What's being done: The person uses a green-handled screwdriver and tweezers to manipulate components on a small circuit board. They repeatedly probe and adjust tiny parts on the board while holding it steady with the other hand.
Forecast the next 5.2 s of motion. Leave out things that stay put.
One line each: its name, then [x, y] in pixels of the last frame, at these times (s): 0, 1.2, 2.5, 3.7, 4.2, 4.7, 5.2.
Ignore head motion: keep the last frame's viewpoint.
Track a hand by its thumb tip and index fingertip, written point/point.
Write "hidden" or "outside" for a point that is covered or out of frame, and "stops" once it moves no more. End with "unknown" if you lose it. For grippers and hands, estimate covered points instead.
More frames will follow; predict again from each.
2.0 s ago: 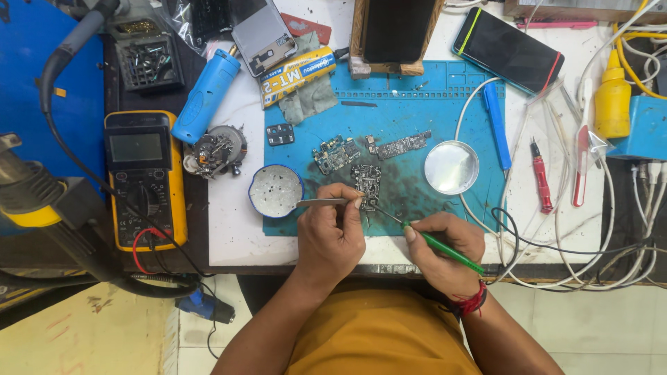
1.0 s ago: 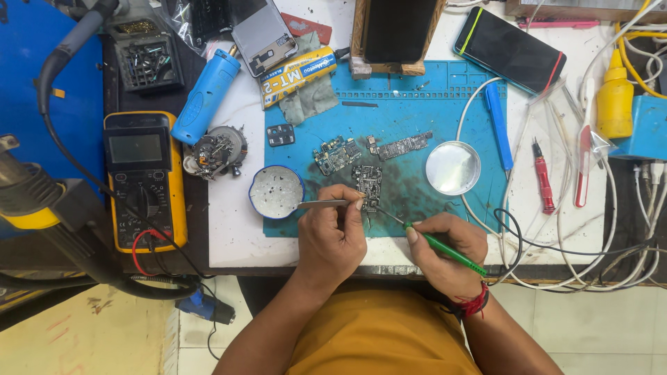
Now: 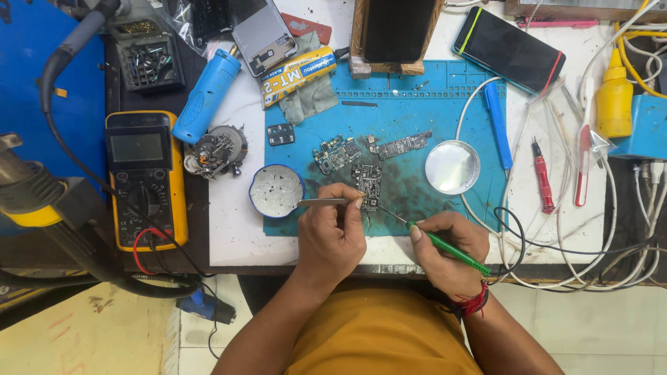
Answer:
green-handled screwdriver: [437, 242] [420, 236] [440, 238] [439, 239] [440, 237] [437, 238] [435, 240]
metal tweezers: [330, 201] [315, 214] [336, 209] stops
right hand: [415, 228]/[422, 226] [407, 223]/[400, 207] [420, 228]/[427, 223] [417, 226]/[424, 221] stops

